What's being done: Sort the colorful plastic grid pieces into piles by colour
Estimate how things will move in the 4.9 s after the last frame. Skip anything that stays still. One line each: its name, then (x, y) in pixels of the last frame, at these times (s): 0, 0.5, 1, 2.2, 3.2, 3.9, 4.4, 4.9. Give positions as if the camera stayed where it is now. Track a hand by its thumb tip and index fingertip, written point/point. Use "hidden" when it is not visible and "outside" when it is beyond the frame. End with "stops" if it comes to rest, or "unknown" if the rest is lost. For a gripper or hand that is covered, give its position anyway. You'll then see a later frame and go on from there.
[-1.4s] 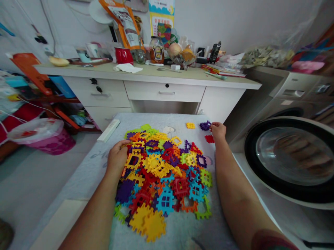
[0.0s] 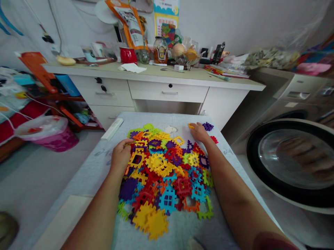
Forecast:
right hand: (192, 130)/(190, 125) (190, 128)/(190, 122) (187, 129)/(185, 121) (206, 126)/(208, 118) (189, 128)/(184, 119) (188, 129)/(184, 119) (186, 142)/(182, 138) (177, 150)/(168, 140)

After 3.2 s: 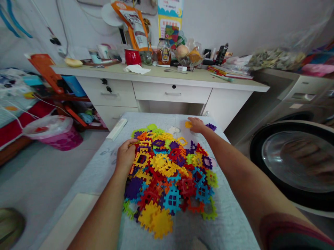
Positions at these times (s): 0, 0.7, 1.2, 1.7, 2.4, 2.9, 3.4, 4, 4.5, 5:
purple square grid piece: hidden hidden hidden (174, 152) (177, 151) (176, 145) (179, 143) (213, 124) (210, 126) (211, 127)
right hand: (192, 129)/(187, 119) (191, 130)/(187, 120) (189, 143)/(185, 138) (180, 151)/(171, 140) (180, 152)/(176, 151) (179, 150)/(179, 147) (178, 149)/(179, 142) (210, 126)/(215, 124) (210, 124)/(216, 123) (195, 145)/(192, 143)

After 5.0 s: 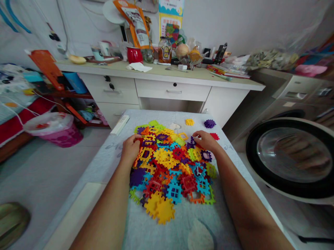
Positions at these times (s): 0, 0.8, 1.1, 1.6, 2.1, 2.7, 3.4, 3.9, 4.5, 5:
purple open frame piece: (206, 156) (206, 156) (207, 156) (205, 142) (201, 134) (202, 124) stops
right hand: (195, 140)/(192, 138) (203, 143)/(204, 142) (210, 156)/(206, 151) (210, 142)/(209, 141) (202, 137)/(202, 136) (203, 128)/(200, 118) (203, 127)/(199, 117) (206, 128)/(199, 118) (206, 128)/(201, 118) (203, 128)/(197, 119)

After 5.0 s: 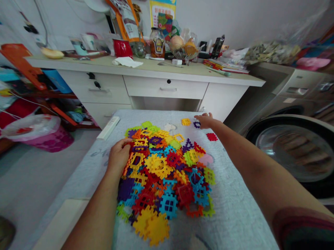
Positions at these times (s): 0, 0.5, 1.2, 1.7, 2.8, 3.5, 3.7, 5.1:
yellow window grid piece: (193, 156) (193, 156) (193, 156) (193, 156) (192, 155) (220, 148) (224, 149) (186, 121)
left hand: (129, 146)/(132, 141) (129, 146)/(132, 141) (130, 147)/(131, 142) (129, 148)/(127, 142) (139, 154)/(135, 144) (130, 161)/(127, 154) (129, 163)/(128, 156) (130, 157)/(128, 150)
right hand: (201, 128)/(194, 118) (200, 127)/(193, 118) (211, 138)/(217, 135) (213, 138)/(219, 137) (198, 160)/(192, 148) (219, 154)/(219, 141) (224, 154)/(224, 143) (190, 125)/(185, 115)

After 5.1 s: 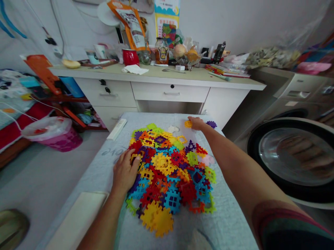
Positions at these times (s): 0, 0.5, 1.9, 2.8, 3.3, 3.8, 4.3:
solid yellow grid piece: hidden hidden hidden hidden (200, 154) (200, 154) (204, 148)
right hand: (192, 127)/(188, 118) (191, 129)/(186, 118) (190, 128)/(190, 120) (198, 144)/(196, 138) (204, 148)/(200, 146) (205, 154)/(199, 145) (208, 148)/(204, 148)

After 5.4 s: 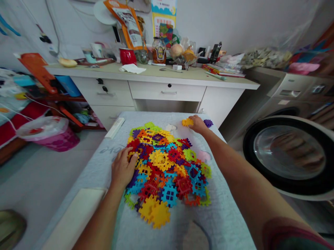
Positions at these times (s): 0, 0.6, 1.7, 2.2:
purple triangular grid piece: (186, 143) (186, 143) (187, 146) (198, 137)
right hand: (189, 126)/(188, 119) (187, 126)/(186, 118) (188, 150)/(183, 147) (199, 136)/(200, 133)

